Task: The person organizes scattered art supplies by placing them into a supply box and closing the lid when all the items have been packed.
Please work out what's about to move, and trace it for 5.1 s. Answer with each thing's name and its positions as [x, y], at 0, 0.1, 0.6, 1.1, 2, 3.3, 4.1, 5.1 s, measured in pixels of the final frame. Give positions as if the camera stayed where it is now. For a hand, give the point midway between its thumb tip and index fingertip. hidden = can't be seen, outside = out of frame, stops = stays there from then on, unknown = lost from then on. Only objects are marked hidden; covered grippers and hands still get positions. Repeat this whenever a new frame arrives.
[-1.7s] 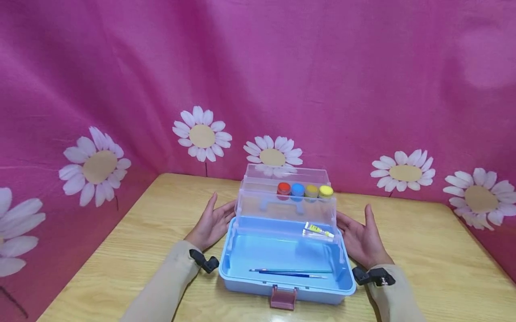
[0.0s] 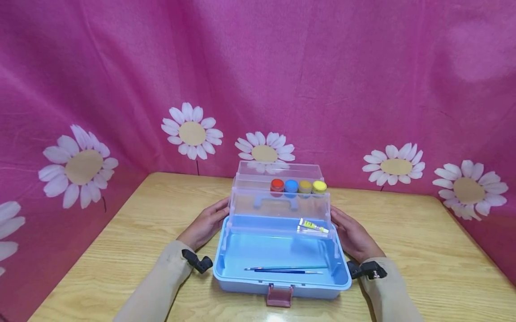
blue plastic supply box with clear lid: [281, 235] [281, 235] [281, 236] [282, 235] [281, 232] [283, 227] stops
right hand: [329, 204] [328, 205] [328, 205] [328, 204] [333, 202] [338, 201] [339, 200] [351, 184]

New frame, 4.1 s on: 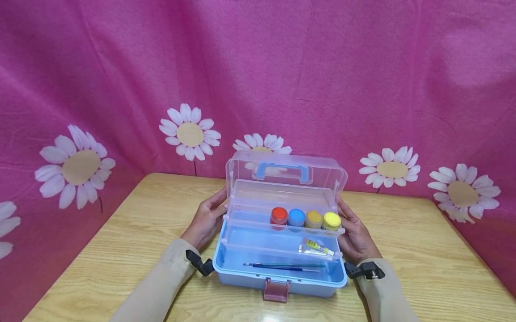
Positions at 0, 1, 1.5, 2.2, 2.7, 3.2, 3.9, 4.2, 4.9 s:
left hand: [235, 192] [235, 193] [232, 192] [227, 178] [228, 181] [229, 178] [230, 191] [231, 191] [229, 200]
right hand: [335, 202] [348, 186] [343, 185] [342, 187] [340, 191] [337, 191] [337, 201] [337, 205] [332, 212]

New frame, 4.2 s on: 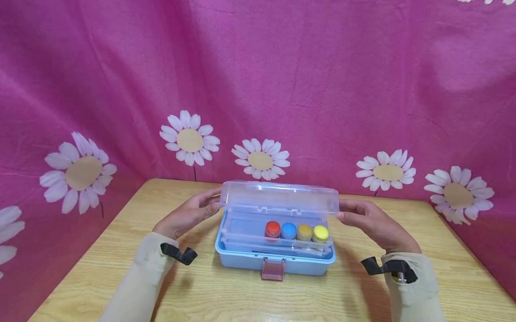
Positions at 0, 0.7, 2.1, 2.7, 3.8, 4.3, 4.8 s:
blue plastic supply box with clear lid: [277, 228] [276, 226] [274, 219] stops
left hand: [229, 195] [228, 204] [230, 208] [230, 210] [229, 207] [253, 208] [271, 228]
right hand: [333, 207] [329, 214] [321, 222] [321, 224] [324, 218] [306, 210] [282, 221]

